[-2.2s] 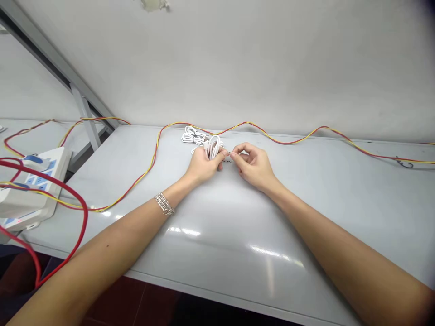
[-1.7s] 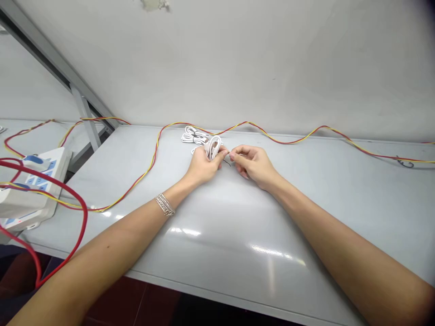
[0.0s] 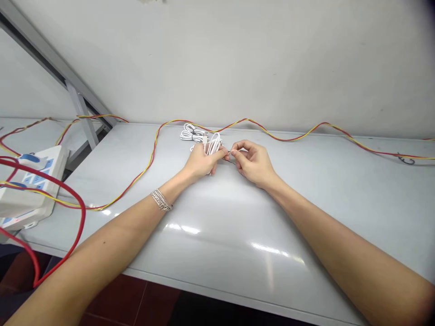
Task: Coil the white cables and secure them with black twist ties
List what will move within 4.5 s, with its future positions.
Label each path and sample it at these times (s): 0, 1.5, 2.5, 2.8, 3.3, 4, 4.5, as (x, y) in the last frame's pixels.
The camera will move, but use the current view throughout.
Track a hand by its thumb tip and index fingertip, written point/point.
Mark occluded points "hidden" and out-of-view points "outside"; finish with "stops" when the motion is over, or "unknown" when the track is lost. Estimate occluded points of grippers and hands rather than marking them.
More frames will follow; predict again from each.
left hand: (229, 150)/(227, 158) (233, 152)/(227, 156) (229, 153)/(224, 157) (228, 153)/(223, 158) (227, 154)/(218, 160) (229, 152)/(221, 158) (230, 153)/(224, 156)

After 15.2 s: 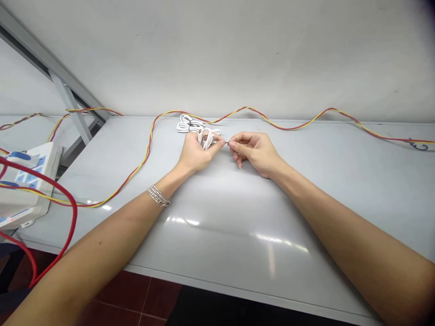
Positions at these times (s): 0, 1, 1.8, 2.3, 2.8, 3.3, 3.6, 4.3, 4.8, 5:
right hand: (224, 144)/(230, 147) (222, 143)/(229, 147) (226, 143)/(227, 147) (225, 140)/(229, 145) (228, 135)/(230, 136) (222, 141)/(224, 139) (224, 144)/(227, 135) (229, 138)/(234, 133) (221, 146)/(230, 143) (222, 144)/(229, 140)

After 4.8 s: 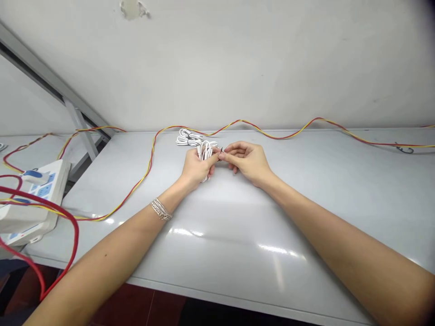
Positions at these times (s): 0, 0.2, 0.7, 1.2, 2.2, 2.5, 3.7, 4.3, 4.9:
coiled white cable: (205, 154) (205, 154) (206, 154) (204, 155) (204, 151) (214, 156) (222, 152) (224, 147) (224, 154)
black twist tie: (222, 152) (223, 151) (224, 151) (222, 148) (218, 144) stops
left hand: (225, 153)/(220, 154) (226, 153)/(221, 155) (228, 153)/(224, 152) (227, 151)/(219, 153) (221, 149)/(216, 146) (222, 162)/(222, 150) (227, 154)/(223, 164) (227, 152)/(231, 143) (222, 150)/(222, 154)

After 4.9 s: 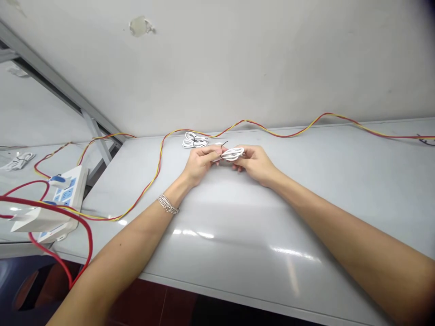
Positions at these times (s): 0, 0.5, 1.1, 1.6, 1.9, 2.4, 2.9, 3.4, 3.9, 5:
coiled white cable: (228, 155) (229, 155) (230, 161) (230, 160) (229, 162) (229, 163) (231, 166) (229, 159) (225, 158) (224, 154)
left hand: (226, 151)/(227, 155) (226, 153)/(227, 153) (229, 154)/(227, 156) (229, 152)/(227, 152) (228, 154)/(223, 153) (229, 155)/(226, 154) (231, 158)/(226, 153) (231, 151)/(231, 150) (236, 158)/(237, 148) (228, 158)/(234, 156)
right hand: (225, 160)/(226, 158) (227, 160)/(228, 158) (227, 154)/(230, 155) (227, 151)/(230, 153) (225, 153)/(228, 155) (225, 156)/(228, 155) (225, 156)/(230, 156) (228, 152)/(234, 151) (227, 153)/(231, 153) (232, 157)/(226, 159)

